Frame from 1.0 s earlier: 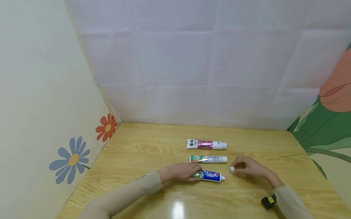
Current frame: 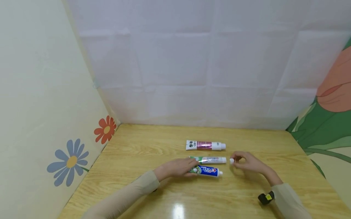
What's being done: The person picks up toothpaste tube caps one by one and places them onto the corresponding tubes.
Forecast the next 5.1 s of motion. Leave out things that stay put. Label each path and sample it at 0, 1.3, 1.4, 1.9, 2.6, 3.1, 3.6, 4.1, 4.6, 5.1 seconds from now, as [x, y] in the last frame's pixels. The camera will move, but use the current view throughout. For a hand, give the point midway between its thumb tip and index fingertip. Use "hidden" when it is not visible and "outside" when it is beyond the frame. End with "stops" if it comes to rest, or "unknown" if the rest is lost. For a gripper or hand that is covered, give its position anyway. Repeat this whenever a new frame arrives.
blue Crest toothpaste tube: [206, 171] [203, 158] [203, 157] [203, 153] [204, 150] stops
small white toothpaste cap: [232, 161] [229, 154] [229, 153] [230, 149] [229, 149] stops
left hand: [193, 170] [190, 158] [190, 157] [190, 155] [192, 152] stops
right hand: [225, 162] [224, 156] [223, 155] [225, 152] [224, 151] [222, 150] stops

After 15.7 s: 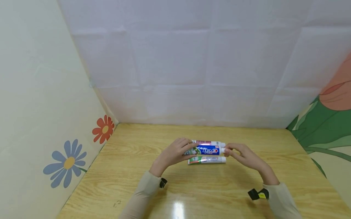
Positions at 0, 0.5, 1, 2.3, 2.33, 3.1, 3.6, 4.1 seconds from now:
blue Crest toothpaste tube: [203, 150] [203, 150] [203, 152] [203, 159] [203, 159] [204, 167] [205, 171] [206, 173]
small white toothpaste cap: [223, 151] [224, 150] [224, 151] [224, 159] [224, 159] [225, 166] [226, 171] [226, 173]
left hand: [191, 152] [190, 151] [191, 154] [188, 160] [188, 160] [187, 168] [187, 172] [188, 174]
right hand: [219, 153] [217, 152] [217, 154] [218, 161] [218, 161] [219, 168] [220, 173] [220, 175]

